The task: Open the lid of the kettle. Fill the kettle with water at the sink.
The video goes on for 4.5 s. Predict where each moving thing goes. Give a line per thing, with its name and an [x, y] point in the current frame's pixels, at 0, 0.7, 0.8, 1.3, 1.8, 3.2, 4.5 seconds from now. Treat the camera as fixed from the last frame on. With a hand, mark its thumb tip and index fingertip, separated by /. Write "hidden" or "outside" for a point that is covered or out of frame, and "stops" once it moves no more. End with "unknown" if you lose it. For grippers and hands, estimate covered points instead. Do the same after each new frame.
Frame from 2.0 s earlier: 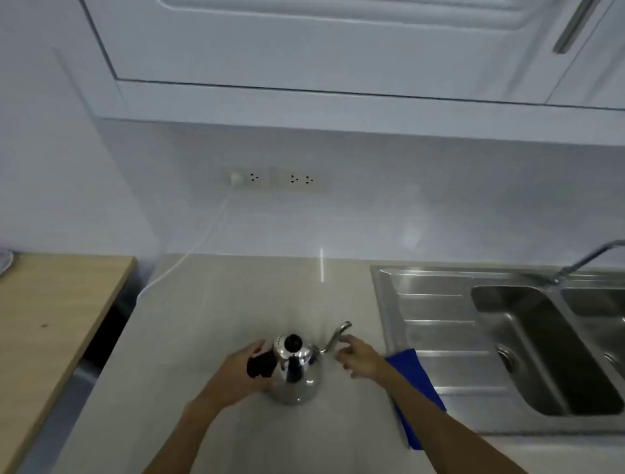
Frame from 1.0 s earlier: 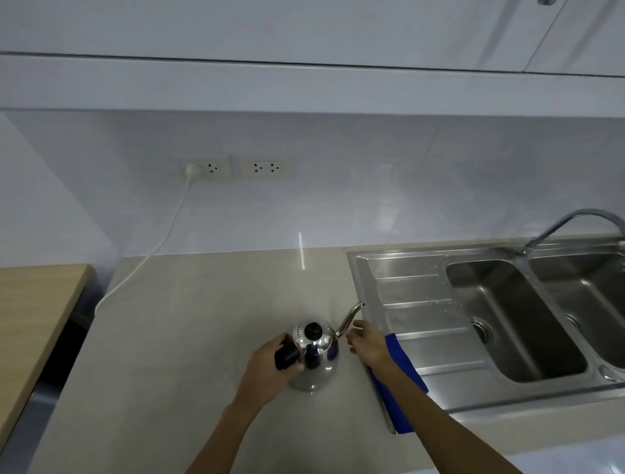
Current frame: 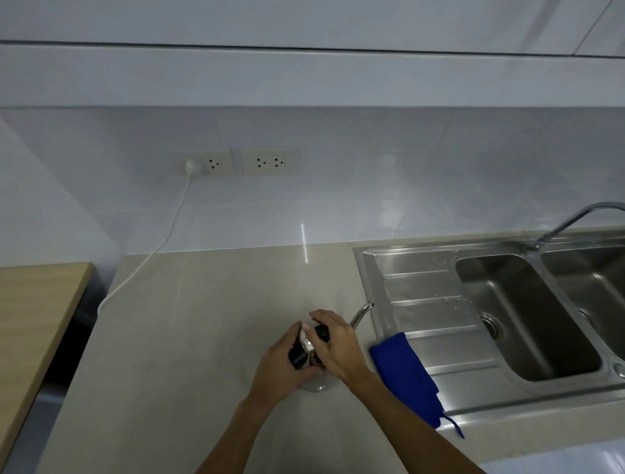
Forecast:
steel gooseneck kettle: [314, 360] [315, 361] [315, 361] [318, 362] [323, 362] [322, 358] [568, 346]
steel kettle lid with black knob: [317, 335] [318, 336] [318, 336] [318, 335] [364, 381] [362, 432] hidden
left hand: [324, 367]/[314, 325] [325, 372]/[314, 327] [326, 372]/[314, 329] [326, 373]/[315, 329] [328, 376]/[313, 328] [303, 376]/[303, 349] [556, 351]/[558, 334]
right hand: [305, 323]/[310, 313] [305, 323]/[312, 313] [304, 323]/[312, 313] [304, 325]/[313, 310] [351, 369]/[357, 352] [350, 328]/[350, 324] [570, 323]/[566, 322]

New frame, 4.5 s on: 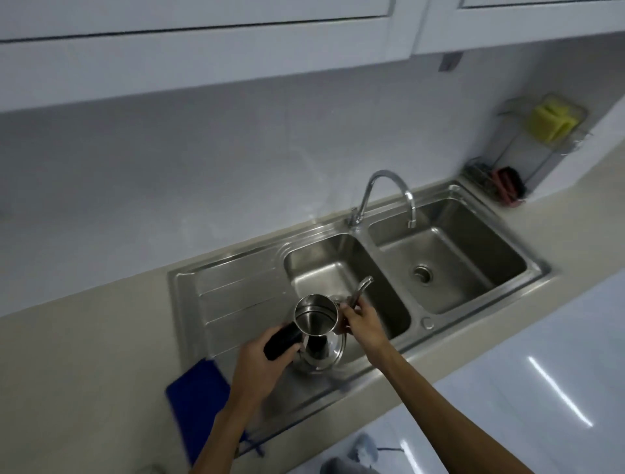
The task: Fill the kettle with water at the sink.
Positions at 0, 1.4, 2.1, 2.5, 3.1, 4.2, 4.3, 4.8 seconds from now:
steel gooseneck kettle: [318, 337] [398, 254] stops
left hand: [297, 350]/[294, 333] [388, 250]/[385, 240] [390, 253]/[386, 241] [391, 252]/[387, 240] [371, 218]/[361, 203] [349, 229]/[338, 204] [348, 230]/[337, 205] [362, 216]/[346, 203]
right hand: [340, 306]/[339, 305] [419, 240]/[417, 242] [425, 246]/[428, 246] [403, 254]/[417, 225] [399, 258]/[410, 227] stops

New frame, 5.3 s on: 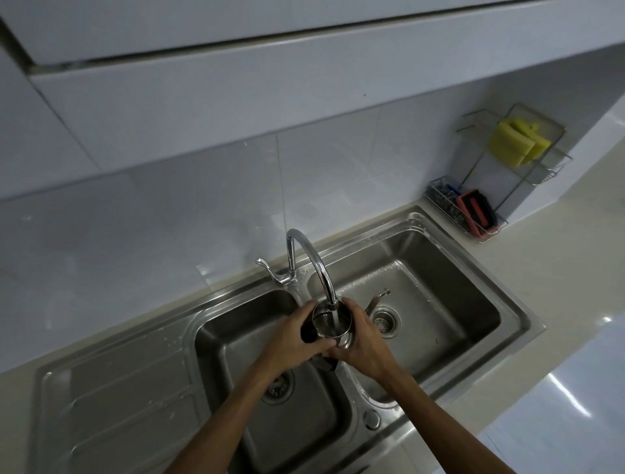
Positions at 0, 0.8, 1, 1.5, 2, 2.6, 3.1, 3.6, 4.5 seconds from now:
left hand: [333, 342]/[322, 300] [332, 341]/[320, 299] [332, 342]/[320, 298] [315, 340]/[309, 309] [311, 341]/[307, 317] stops

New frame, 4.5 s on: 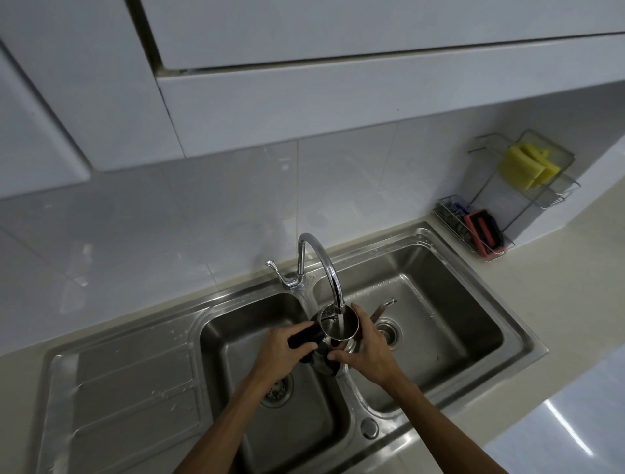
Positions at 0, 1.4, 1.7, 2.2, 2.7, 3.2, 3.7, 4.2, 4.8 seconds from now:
chrome faucet lever: [276, 271] [276, 271] [276, 271] [276, 271] [276, 271] [276, 271] [276, 269] [285, 272] [288, 276]
left hand: [315, 344]/[313, 321] [313, 345]/[312, 322] [315, 344]/[313, 320] [314, 345]/[313, 320] [316, 345]/[314, 323] [290, 292]/[282, 279] [288, 272]/[273, 270] [295, 288]/[278, 260] [308, 289]/[295, 274]

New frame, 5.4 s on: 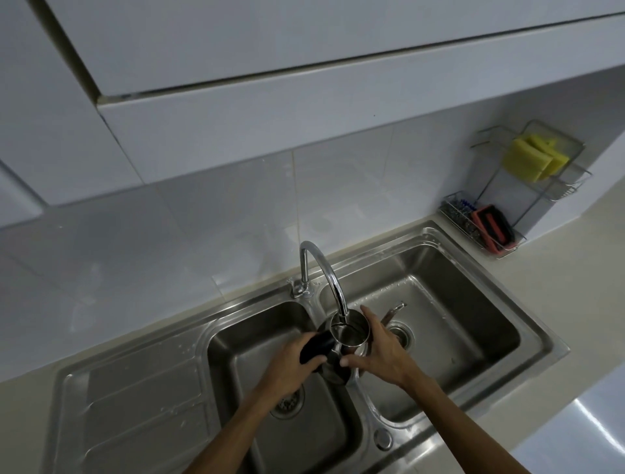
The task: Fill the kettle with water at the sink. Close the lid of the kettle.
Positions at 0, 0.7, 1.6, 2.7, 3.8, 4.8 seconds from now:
steel gooseneck kettle: [345, 348] [344, 348] [264, 440] outside outside outside
left hand: [325, 356]/[321, 334] [323, 354]/[319, 339] [222, 457]/[221, 438] outside outside outside
right hand: [339, 359]/[360, 307] [377, 337]/[372, 334] [306, 410]/[308, 413] outside outside outside

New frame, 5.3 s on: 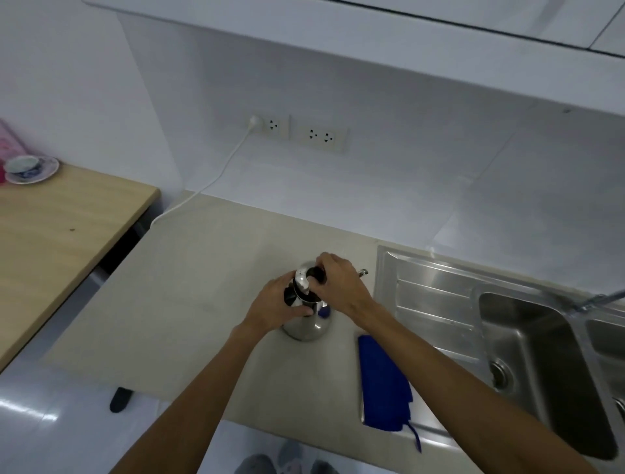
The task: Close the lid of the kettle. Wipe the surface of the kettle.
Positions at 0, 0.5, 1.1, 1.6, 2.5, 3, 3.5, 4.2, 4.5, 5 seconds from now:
steel gooseneck kettle: [307, 313] [306, 313] [307, 314] [307, 312] [314, 323] [329, 329] [337, 333] [335, 328] [328, 325] [330, 330]
steel kettle lid with black knob: [311, 279] [311, 282] [311, 284] [311, 284] [313, 302] [313, 302] [311, 306] [312, 300] [305, 291] [310, 301]
blue cloth: [385, 386] [385, 386] [385, 386] [385, 386] [385, 386] [382, 375] [385, 370] [343, 344] [342, 324] [345, 325]
left hand: [313, 312]/[307, 278] [312, 312]/[302, 277] [311, 312]/[299, 271] [311, 309]/[299, 271] [321, 323]/[298, 290] [333, 347]/[309, 310] [338, 307]/[329, 284] [342, 288]/[332, 276] [329, 284]/[323, 274] [331, 291]/[334, 277]
right hand: [313, 278]/[321, 275] [311, 282]/[317, 278] [311, 280]/[318, 278] [312, 281]/[317, 278] [334, 302]/[341, 283] [357, 372]/[381, 346] [385, 363]/[395, 344] [357, 326]/[358, 313] [345, 318]/[348, 301] [347, 317]/[348, 305]

